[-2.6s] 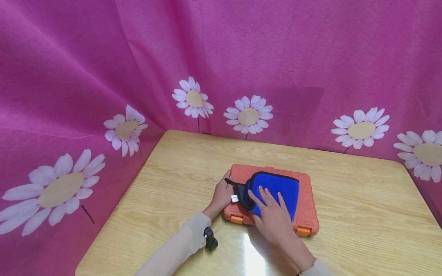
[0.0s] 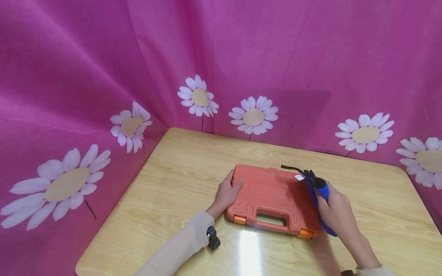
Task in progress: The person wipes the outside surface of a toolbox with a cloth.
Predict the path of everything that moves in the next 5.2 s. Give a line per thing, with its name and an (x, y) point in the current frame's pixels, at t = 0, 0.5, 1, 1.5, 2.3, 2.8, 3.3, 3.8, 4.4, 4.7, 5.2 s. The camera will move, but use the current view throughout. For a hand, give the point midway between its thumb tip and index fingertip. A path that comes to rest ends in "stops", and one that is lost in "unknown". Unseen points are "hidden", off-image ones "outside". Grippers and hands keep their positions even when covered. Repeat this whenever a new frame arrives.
blue cloth with black trim: (319, 196) (313, 189) (292, 188) (260, 200) (254, 213) (265, 214) (275, 216) (285, 219) (292, 222) (296, 225) (308, 231)
right hand: (316, 185) (308, 176) (287, 177) (252, 207) (242, 228) (252, 230) (263, 232) (273, 237) (284, 241) (288, 243) (301, 248)

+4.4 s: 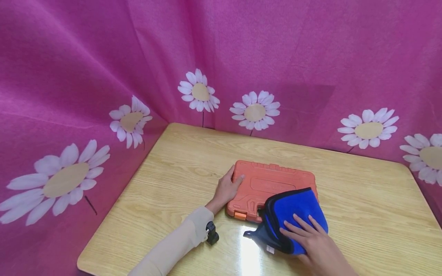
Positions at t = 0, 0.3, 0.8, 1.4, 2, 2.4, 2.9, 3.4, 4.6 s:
blue cloth with black trim: (294, 219) (297, 222) (309, 228) (317, 230) (324, 230) (341, 233) (381, 237) (405, 237) hidden
right hand: (285, 237) (289, 240) (301, 245) (311, 245) (322, 243) (346, 231) (391, 222) (424, 225) unknown

